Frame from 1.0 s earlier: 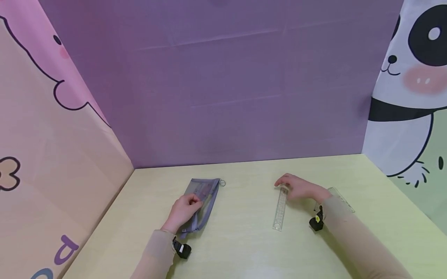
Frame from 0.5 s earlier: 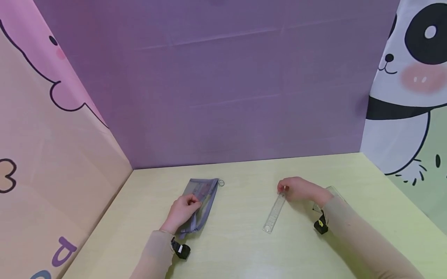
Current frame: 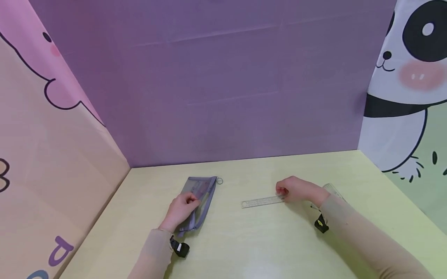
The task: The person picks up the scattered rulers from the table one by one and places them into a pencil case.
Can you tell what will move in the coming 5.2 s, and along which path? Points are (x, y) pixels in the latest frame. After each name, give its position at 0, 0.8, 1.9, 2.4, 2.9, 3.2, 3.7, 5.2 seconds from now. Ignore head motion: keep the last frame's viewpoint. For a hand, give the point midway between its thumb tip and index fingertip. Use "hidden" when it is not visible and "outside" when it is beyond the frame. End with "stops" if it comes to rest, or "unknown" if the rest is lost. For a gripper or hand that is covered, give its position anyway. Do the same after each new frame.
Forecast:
clear straight ruler: (265, 201) (267, 193) (265, 195) (267, 194) (267, 190) (271, 187) (273, 187) (275, 193)
right hand: (275, 195) (275, 195) (272, 198) (271, 197) (272, 196) (271, 195) (266, 193) (267, 189)

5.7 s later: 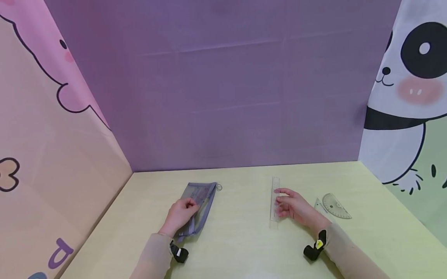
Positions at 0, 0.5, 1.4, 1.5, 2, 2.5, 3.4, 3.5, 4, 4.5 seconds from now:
clear straight ruler: (275, 202) (269, 203) (241, 206) (239, 207) (227, 206) (216, 206) hidden hidden hidden hidden
right hand: (267, 194) (261, 194) (235, 197) (233, 196) (221, 197) (211, 200) (198, 202) (196, 203) (199, 202) (208, 198)

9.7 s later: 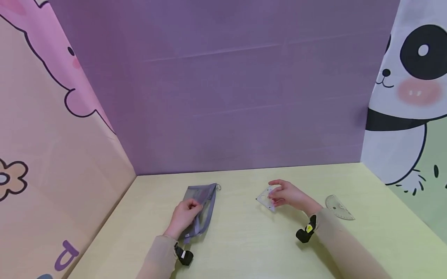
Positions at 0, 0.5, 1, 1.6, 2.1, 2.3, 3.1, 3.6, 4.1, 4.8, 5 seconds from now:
clear triangular set square: (267, 198) (251, 198) (225, 201) hidden hidden hidden hidden hidden hidden hidden hidden
clear semicircular protractor: (338, 208) (338, 208) (338, 208) (338, 208) (338, 208) (338, 208) (335, 206) (334, 205) (330, 202) (327, 199) (327, 199)
right hand: (262, 188) (246, 188) (222, 191) (204, 197) (201, 201) (203, 200) (309, 194) (325, 207) (323, 202) (321, 200) (318, 199)

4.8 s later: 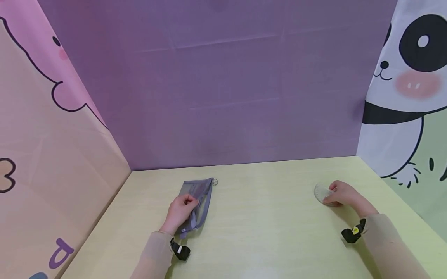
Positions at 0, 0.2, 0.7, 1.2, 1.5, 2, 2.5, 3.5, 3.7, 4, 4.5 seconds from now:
clear semicircular protractor: (325, 195) (324, 194) (318, 193) (310, 191) (310, 192) (301, 193) (276, 193) (224, 199) (216, 201) (207, 203) hidden
right hand: (317, 194) (315, 193) (310, 190) (304, 188) (303, 190) (295, 191) (270, 189) (220, 196) (212, 197) (202, 197) unknown

